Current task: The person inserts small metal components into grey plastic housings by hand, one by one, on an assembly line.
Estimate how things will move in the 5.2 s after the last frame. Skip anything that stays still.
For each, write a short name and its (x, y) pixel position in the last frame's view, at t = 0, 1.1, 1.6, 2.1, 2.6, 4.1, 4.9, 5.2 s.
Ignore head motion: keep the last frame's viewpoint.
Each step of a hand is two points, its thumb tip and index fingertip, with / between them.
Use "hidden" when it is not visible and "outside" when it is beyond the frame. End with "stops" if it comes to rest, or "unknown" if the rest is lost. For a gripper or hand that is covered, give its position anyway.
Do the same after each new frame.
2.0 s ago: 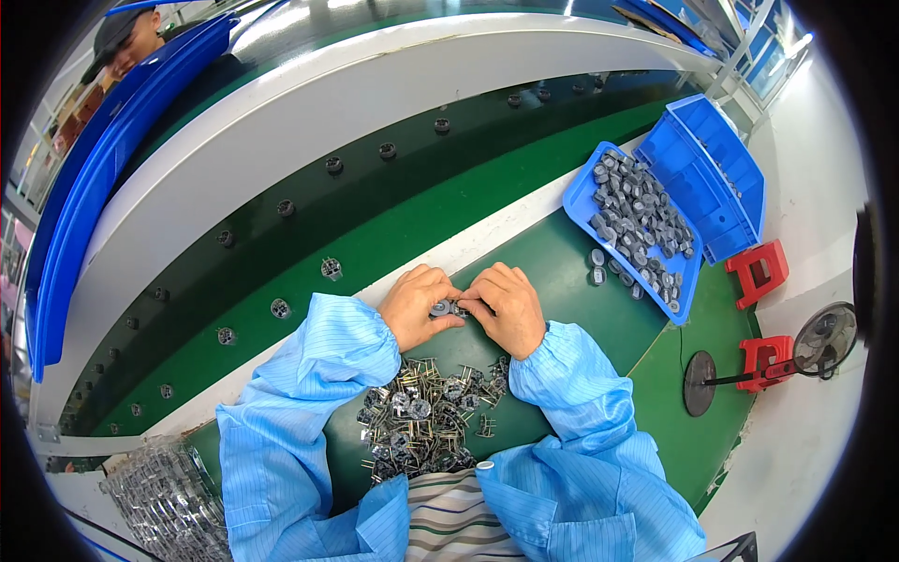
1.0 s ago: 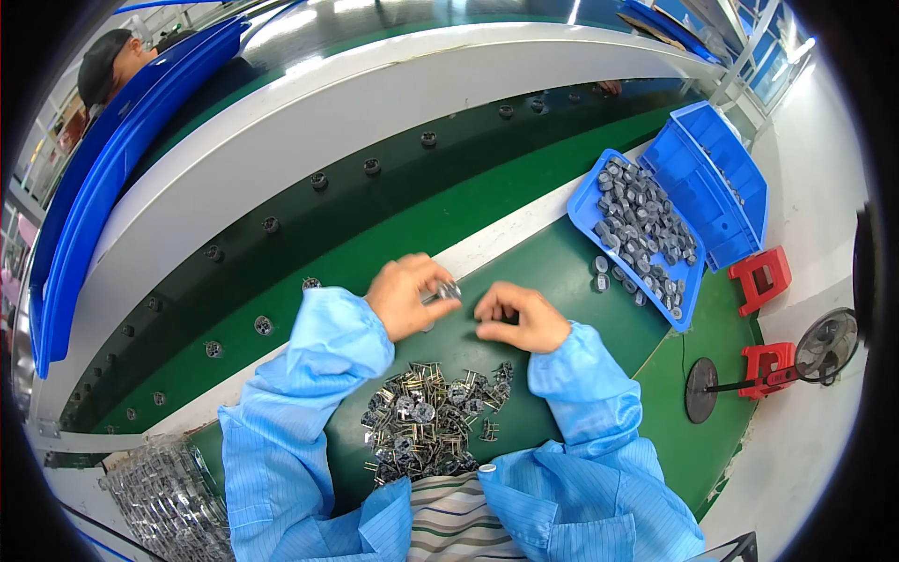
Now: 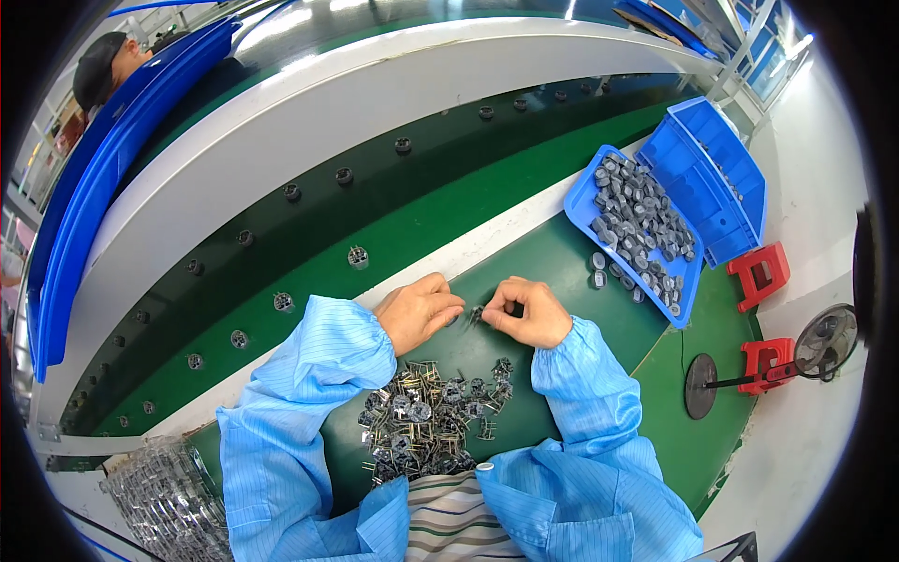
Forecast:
grey plastic housing: hidden (450, 316) (448, 316) (381, 246) (267, 316) stops
grey plastic housing: hidden hidden hidden hidden (451, 301) (435, 312) stops
grey plastic housing: hidden hidden hidden hidden (470, 304) (446, 327) hidden hidden
two-pin metal insert: (475, 313) (452, 316) (448, 316) (381, 244) (267, 315) stops
two-pin metal insert: hidden hidden hidden hidden hidden (489, 296) (452, 312) (453, 314)
left hand: (454, 315)/(458, 303) (461, 336)/(447, 309) (460, 332)/(446, 306) (395, 256)/(382, 232) (450, 319)/(450, 295) (427, 327)/(453, 304) (461, 333)/(450, 305) (459, 333)/(449, 307)
right hand: (484, 319)/(490, 315) (460, 312)/(469, 307) (461, 313)/(467, 305) (573, 273)/(582, 255) (464, 317)/(467, 297) (494, 299)/(501, 291) (461, 311)/(468, 305) (461, 309)/(467, 306)

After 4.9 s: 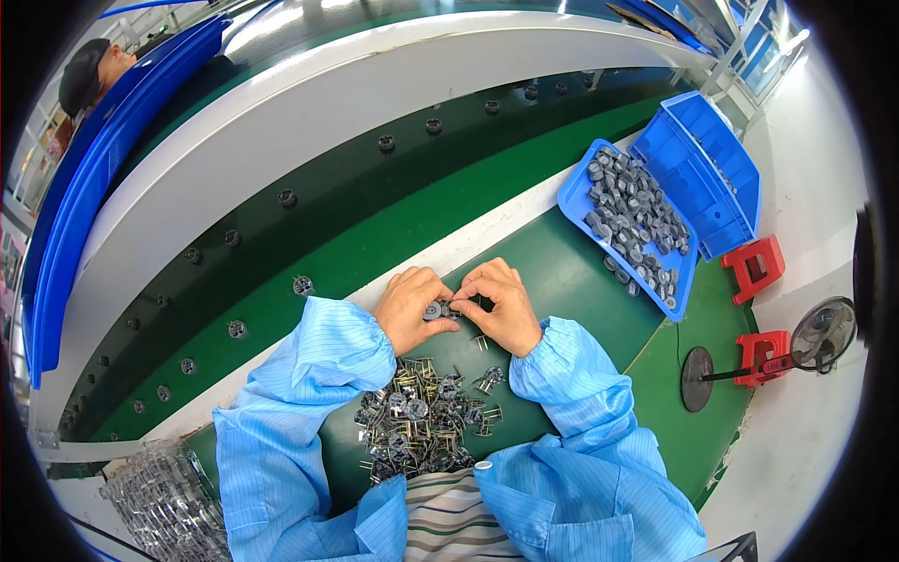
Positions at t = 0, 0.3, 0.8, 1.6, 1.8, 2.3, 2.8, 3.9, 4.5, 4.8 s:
grey plastic housing: (434, 309) (434, 311) (446, 308) (306, 308) stops
grey plastic housing: hidden hidden hidden (441, 326) (450, 304) (443, 284) hidden (440, 303) (409, 243) (423, 243)
two-pin metal insert: (448, 308) (449, 310) (447, 307) (358, 247) (358, 247) (358, 247) (358, 247) (358, 247) hidden hidden
two-pin metal insert: hidden hidden hidden (463, 290) (462, 293) (460, 300) (455, 305) (442, 302) (390, 243) hidden
left hand: (456, 329)/(446, 301) (455, 329)/(444, 303) (453, 319)/(447, 296) (428, 343)/(442, 321) (439, 324)/(445, 303) (433, 288)/(414, 283) (436, 305)/(453, 290) (446, 320)/(448, 268) (395, 259)/(384, 217) (404, 263)/(400, 223)
right hand: (456, 307)/(463, 301) (457, 305)/(463, 301) (462, 307)/(463, 297) (464, 294)/(468, 284) (463, 297)/(469, 291) (466, 294)/(468, 291) (463, 300)/(464, 295) (450, 300)/(456, 294) (564, 273)/(583, 250) (678, 276)/(692, 280)

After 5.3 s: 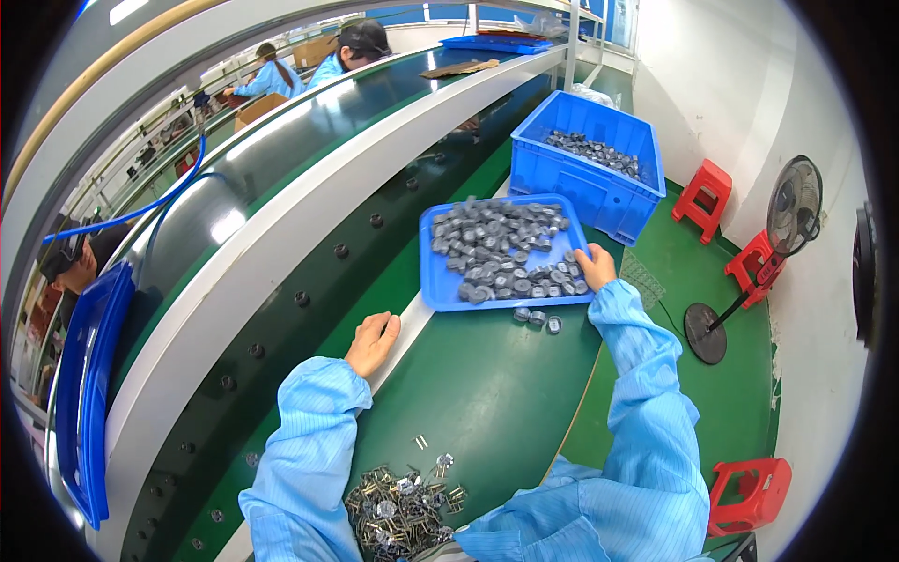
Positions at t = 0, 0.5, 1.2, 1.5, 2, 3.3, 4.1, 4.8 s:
shallow blue plastic tray: (504, 251) (446, 235) (436, 235) (432, 235) (437, 237) (515, 234) (628, 141) (582, 156)
grey plastic housing: (270, 456) (236, 497) stops
left hand: (398, 323)/(392, 315) (399, 316)/(381, 286) (406, 338)/(394, 323) (409, 345)/(395, 332) (414, 354)/(410, 334) (436, 375)/(429, 325) (437, 377)/(429, 325) (431, 371)/(425, 326)
right hand: (577, 251)/(581, 252) (525, 216)/(530, 217) (529, 205)/(522, 213) (529, 205)/(522, 215) (535, 207)/(525, 212) (566, 202)/(556, 194) (619, 181)/(617, 167) (577, 195)/(570, 192)

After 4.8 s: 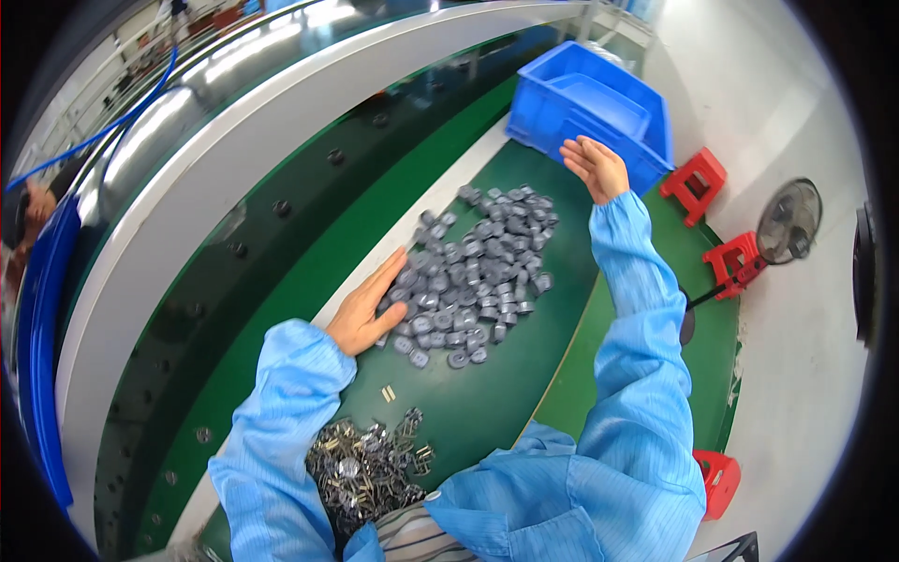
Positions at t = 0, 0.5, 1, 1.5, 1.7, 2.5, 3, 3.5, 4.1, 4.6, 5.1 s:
grey plastic housing: hidden hidden hidden (364, 223) (364, 223) (329, 263) (335, 347) (323, 356) (328, 357) (343, 366) (337, 372)
two-pin metal insert: hidden (392, 385) (391, 381) (376, 360) (367, 363) (370, 366) (370, 366) (367, 368) (369, 366) (363, 360) (347, 367)
left hand: (406, 308)/(403, 256) (345, 339)/(356, 298) (390, 387)/(386, 373) (374, 363)/(365, 355) (365, 357)/(359, 349) (341, 330)/(316, 295) (355, 348)/(351, 326) (358, 355)/(351, 315) (358, 372)/(356, 343) (369, 373)/(356, 352) (372, 372)/(350, 356)
right hand: (585, 142)/(577, 138) (434, 379)/(412, 338) (410, 337)/(396, 319) (392, 341)/(379, 330) (371, 358)/(370, 347) (358, 263)/(340, 246) (369, 346)/(351, 332) (379, 357)/(370, 346) (388, 366)/(386, 354) (376, 351)/(377, 348) (366, 355)/(364, 349)

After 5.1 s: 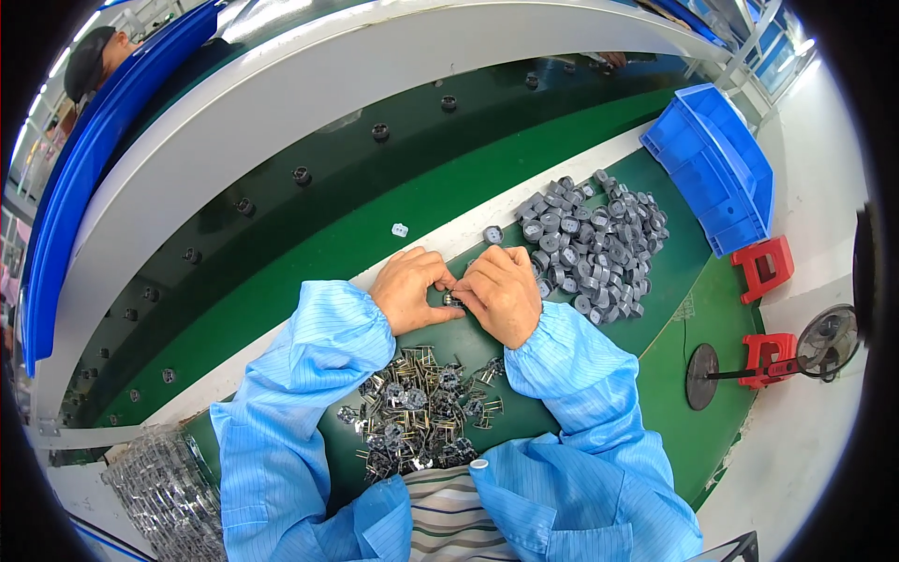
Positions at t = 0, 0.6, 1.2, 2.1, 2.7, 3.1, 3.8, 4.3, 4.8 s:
grey plastic housing: (451, 298) (359, 262) (329, 277) (260, 315) stops
grey plastic housing: (477, 269) (477, 269) (477, 269) (454, 285) (451, 282) (448, 284) (455, 289) (454, 289) (398, 232)
two-pin metal insert: (452, 298) (365, 260) (358, 260) (342, 261) (342, 261) (342, 261) (342, 261) (342, 261) hidden
two-pin metal insert: hidden hidden hidden hidden (464, 327) (472, 279) (472, 276) (456, 288) (399, 229)
small white plastic piece: (399, 229) (388, 240) outside outside stops
left hand: (456, 314)/(442, 289) (376, 277)/(370, 253) (381, 249)/(380, 219) (455, 301)/(463, 271) (456, 300)/(450, 274) (452, 297)/(445, 273) (458, 307)/(450, 279) (455, 308)/(451, 281) (406, 247)/(393, 230)
right hand: (461, 293)/(464, 287) (389, 244)/(387, 231) (497, 12)/outside (472, 348)/(464, 341) (474, 331)/(467, 319) (476, 288)/(477, 276) (481, 277)/(484, 270) (463, 289)/(471, 283) (465, 323)/(473, 316)

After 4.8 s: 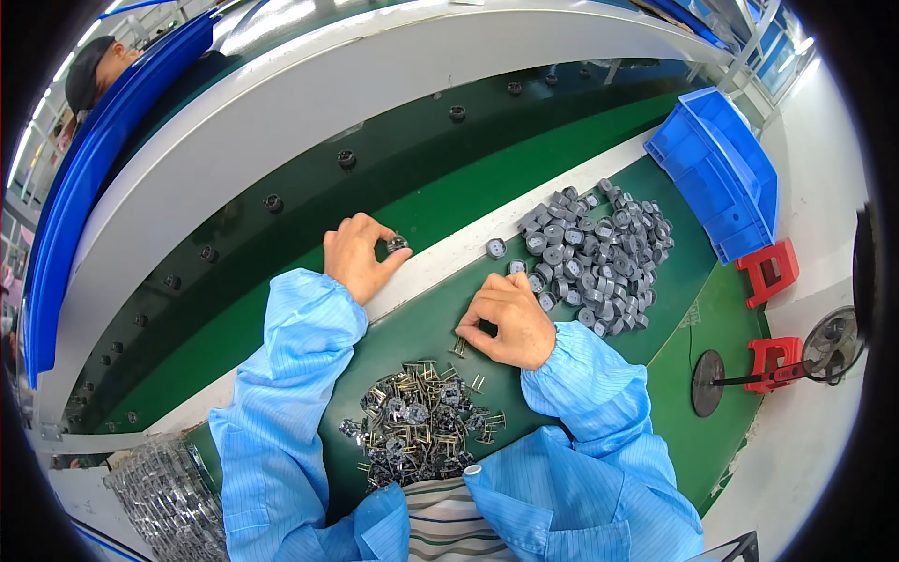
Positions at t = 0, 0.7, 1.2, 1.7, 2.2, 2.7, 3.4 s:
grey plastic housing: (398, 246) (368, 254) stops
grey plastic housing: (496, 247) (485, 247) (451, 298) (455, 301) (441, 281) (393, 246) (448, 302)
grey plastic housing: (517, 267) (517, 267) (517, 267) (500, 273) (483, 279) (464, 285) hidden
two-pin metal insert: (398, 243) (368, 252) stops
left hand: (407, 259)/(393, 242) (453, 306)/(454, 263) (451, 319)/(449, 288) (457, 319)/(451, 291) (444, 299)/(434, 277) (402, 253)/(383, 222) (457, 316)/(448, 282)
right hand: (466, 336)/(474, 329) (488, 272)/(493, 262) (467, 298)/(468, 292) (463, 298)/(469, 292) (491, 281)/(498, 268) (467, 312)/(471, 299) (478, 300)/(475, 284)

